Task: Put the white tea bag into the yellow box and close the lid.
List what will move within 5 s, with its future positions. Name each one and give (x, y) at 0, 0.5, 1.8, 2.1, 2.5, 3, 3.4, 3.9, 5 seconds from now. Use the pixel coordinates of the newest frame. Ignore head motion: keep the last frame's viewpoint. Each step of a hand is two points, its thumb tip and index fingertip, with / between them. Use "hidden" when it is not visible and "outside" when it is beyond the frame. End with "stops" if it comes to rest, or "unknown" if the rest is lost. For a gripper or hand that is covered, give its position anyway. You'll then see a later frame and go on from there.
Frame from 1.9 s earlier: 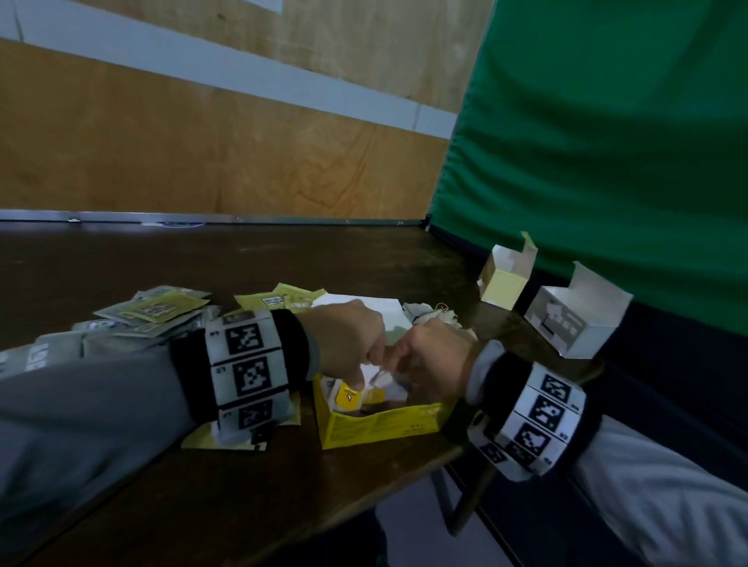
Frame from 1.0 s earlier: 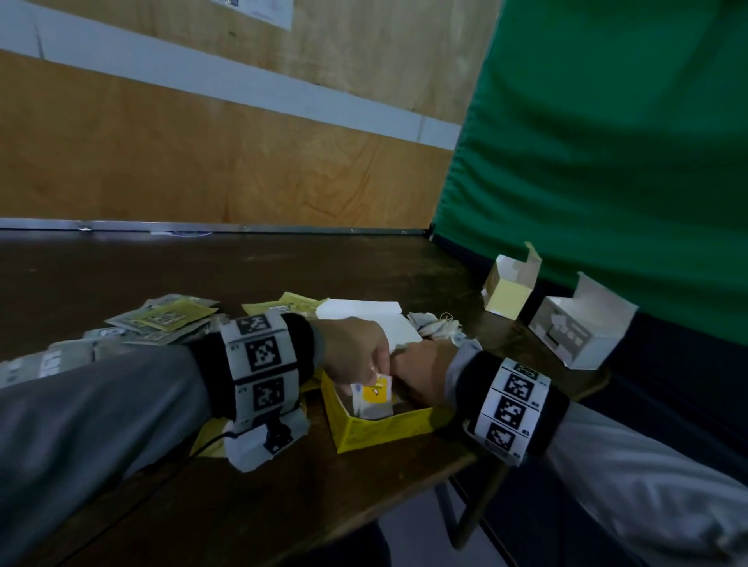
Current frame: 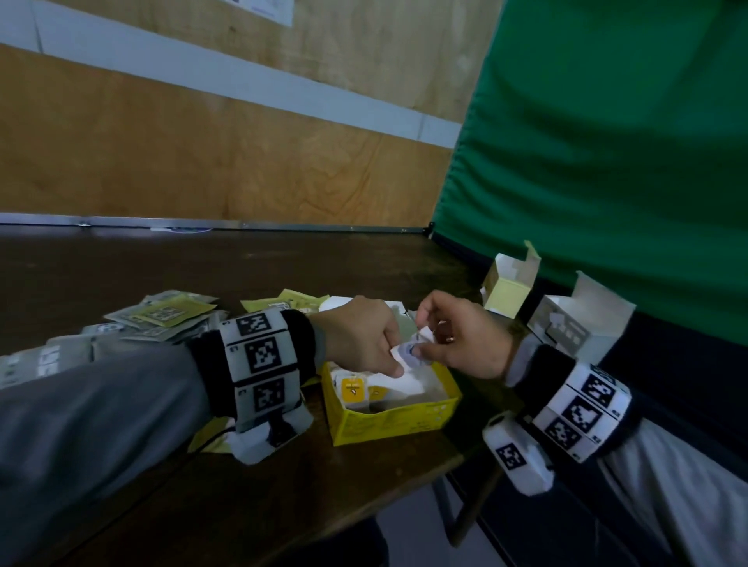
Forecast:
white tea bag with yellow tag: hidden hidden (410, 264) (393, 255) (391, 296) (425, 393) stops
white tea bag with yellow tag: hidden hidden hidden (415, 289) (438, 311) (443, 327) (440, 316) (390, 388) (401, 402)
left hand: (405, 368)/(384, 355) (364, 348)/(369, 336) (414, 270)/(411, 263) (398, 263)/(398, 252) (394, 294)/(398, 282) (435, 346)/(436, 314) (427, 325)/(419, 316) (396, 383)/(403, 373) (435, 310)/(408, 272)
right hand: (413, 348)/(420, 325) (451, 321)/(452, 312) (420, 268)/(402, 249) (409, 285)/(413, 249) (436, 299)/(437, 282) (446, 327)/(446, 311) (433, 318)/(429, 308) (458, 301)/(458, 292) (429, 306)/(421, 289)

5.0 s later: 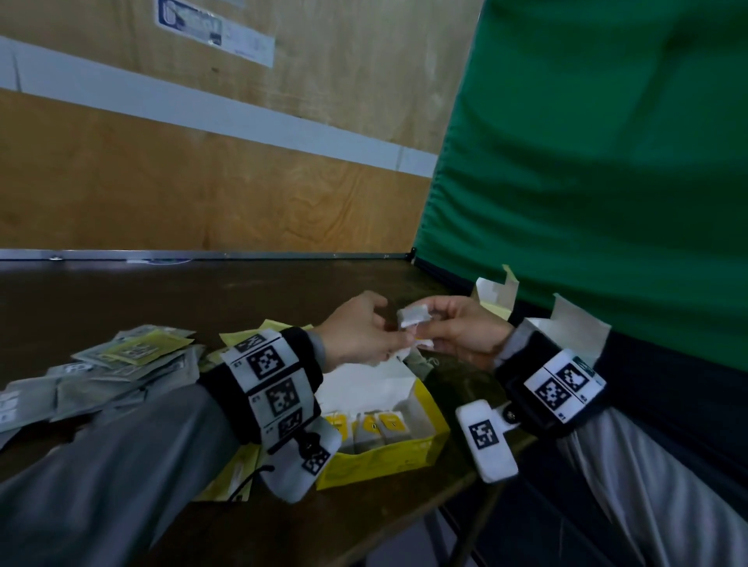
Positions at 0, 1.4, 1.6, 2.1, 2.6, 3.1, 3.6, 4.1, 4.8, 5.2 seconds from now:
yellow Black Tea box: (381, 450) (381, 450) (381, 450) (390, 457) (389, 464) stops
white tea bag with yellow tag: (414, 320) (366, 424) stops
white tea bag with yellow tag: hidden hidden hidden hidden hidden (385, 341) (366, 453) (353, 453) stops
white tea bag with yellow tag: hidden hidden hidden hidden (415, 332) (420, 339) (426, 425) (400, 440) stops
white tea bag with yellow tag: hidden hidden hidden (387, 358) (387, 358) (387, 358) (387, 358) (387, 358) (389, 358) (421, 332)
left hand: (416, 338)/(389, 300) (363, 379)/(367, 368) (347, 345)/(350, 338) (342, 398)/(351, 380) (398, 339)/(387, 303) (382, 340)/(380, 333) (368, 435)/(390, 436) (347, 410)/(359, 376) (337, 398)/(359, 378) (351, 400)/(355, 374)
right hand: (410, 334)/(403, 317) (408, 371)/(407, 359) (417, 358)/(414, 349) (416, 365)/(415, 367) (421, 325)/(413, 312) (403, 339)/(406, 331) (421, 407)/(407, 404) (422, 362)/(411, 351) (393, 377)/(379, 363) (414, 346)/(417, 335)

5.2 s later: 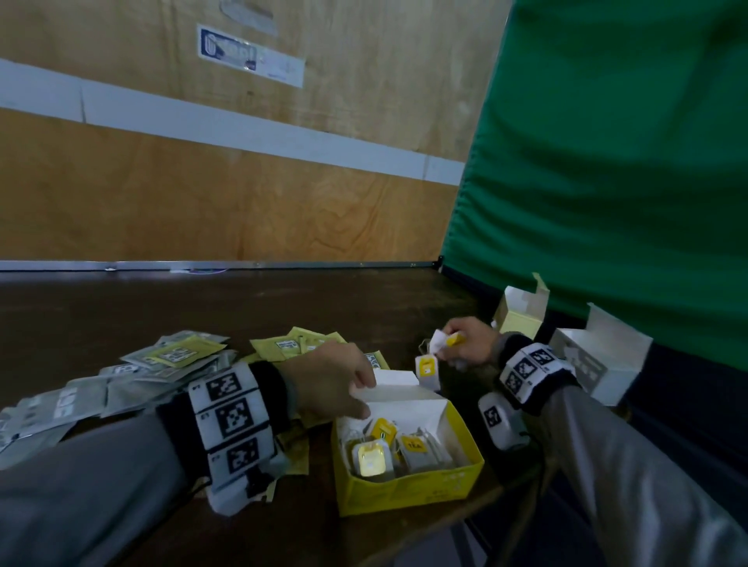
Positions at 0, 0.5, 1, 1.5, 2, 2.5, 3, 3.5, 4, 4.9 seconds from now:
white tea bag with yellow tag: (428, 372) (418, 361) (392, 411) (405, 433) (410, 447) stops
white tea bag with yellow tag: hidden hidden (433, 379) (432, 392) (417, 378) (425, 405) hidden hidden hidden hidden
white tea bag with yellow tag: (445, 341) (455, 314) (464, 361) (466, 371) (461, 368) (472, 369) (433, 404) (423, 406) (452, 394) (455, 387)
white tea bag with yellow tag: hidden hidden hidden hidden hidden hidden (397, 397) (415, 367) (387, 369) (381, 387)
left hand: (372, 408)/(376, 382) (425, 361)/(413, 323) (398, 406)/(405, 393) (414, 419)/(410, 402) (421, 378)/(416, 368) (428, 408)/(428, 382) (407, 378)/(413, 374) (422, 353)/(432, 348) (396, 364)/(412, 358) (398, 394)/(404, 369)
right hand: (438, 355)/(441, 344) (428, 320)/(428, 314) (436, 368)/(438, 368) (435, 373)/(437, 378) (428, 365)/(431, 366) (449, 375)/(457, 386) (449, 386)/(434, 397) (418, 401)/(410, 381) (440, 390)/(431, 383) (443, 397)/(442, 382)

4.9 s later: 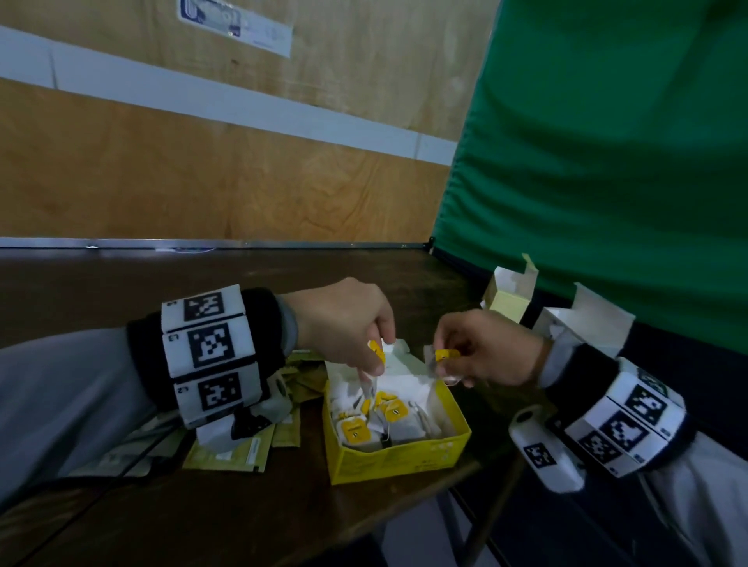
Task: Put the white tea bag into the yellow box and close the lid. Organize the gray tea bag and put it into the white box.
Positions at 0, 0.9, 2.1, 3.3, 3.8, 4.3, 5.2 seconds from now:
yellow Black Tea box: (395, 445) (396, 440) (405, 421) (468, 346) stops
white and gray box: (586, 321) (586, 321) (586, 321) (586, 321) (580, 337) (388, 344) (364, 401)
white tea bag with yellow tag: (372, 362) (365, 422) hidden hidden hidden hidden hidden
yellow tea sachet: (170, 328) (170, 328) (170, 328) (170, 328) (170, 328) (170, 328) (193, 319)
left hand: (388, 367)/(394, 344) (345, 364)/(332, 349) (350, 392)/(374, 375) (64, 439)/(105, 417) unknown
right hand: (433, 371)/(432, 356) (409, 349)/(418, 333) (460, 425)/(442, 391) (470, 357)/(470, 325) (564, 350)/(575, 339) (432, 352)/(417, 346) (395, 422)/(386, 394)

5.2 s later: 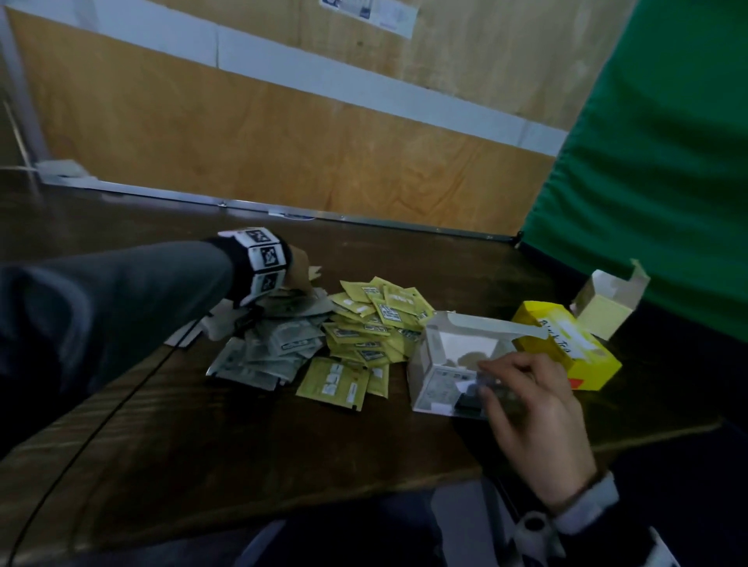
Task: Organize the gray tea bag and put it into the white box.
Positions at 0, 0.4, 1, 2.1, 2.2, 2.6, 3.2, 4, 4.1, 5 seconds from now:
white and gray box: (465, 367) (410, 361) stops
yellow tea sachet: (311, 274) (362, 301) (354, 299) hidden hidden hidden hidden hidden hidden hidden
stack of gray tea sachets: (280, 339) (280, 339) (267, 342) (383, 270) (387, 270) (461, 257) (398, 253) (382, 258) (382, 256) (241, 177)
single gray tea sachet: hidden hidden hidden (361, 237) (365, 237) (349, 259) hidden hidden hidden hidden
left hand: (308, 299)/(287, 291) (361, 291)/(333, 285) (211, 346)/(275, 293) (372, 251)/(369, 227) (372, 248)/(365, 232) (360, 259)/(369, 260) (384, 257)/(392, 242) (385, 248)/(408, 246) (388, 250)/(410, 247) (222, 145)/(227, 127)
right hand: (485, 396)/(481, 368) (397, 437)/(386, 409) (247, 388)/(276, 343) (368, 275)/(373, 247) (377, 275)/(383, 252) (464, 249)/(461, 233) (406, 247)/(408, 236) (346, 307)/(380, 184) (342, 291)/(368, 198) (266, 328)/(255, 282)

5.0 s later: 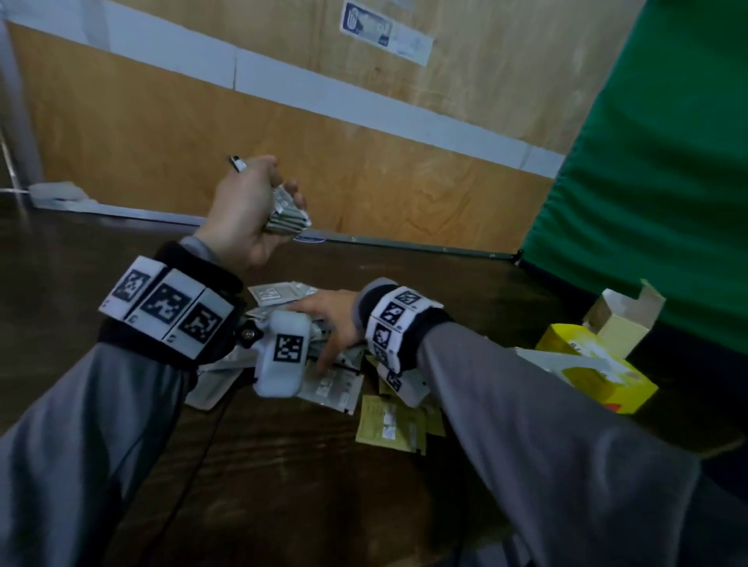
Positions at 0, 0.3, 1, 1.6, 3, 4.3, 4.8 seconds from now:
stack of gray tea sachets: (278, 206) (271, 202) (343, 230) (373, 270) (366, 241) (413, 250) (421, 263)
small bunch of gray tea sachets: (321, 339) (317, 346) (396, 234) (386, 251) (429, 252) hidden hidden
left hand: (277, 177)/(283, 159) (273, 170)/(276, 160) (383, 191)/(391, 219) (395, 239)/(405, 250) (394, 234)/(392, 187) (441, 240)/(422, 196) (454, 276)/(465, 255)
right hand: (308, 366)/(288, 314) (288, 340)/(286, 321) (396, 232)/(383, 216) (381, 260)/(409, 252) (418, 264)/(413, 252) (425, 266)/(436, 285) (402, 306)/(408, 222)

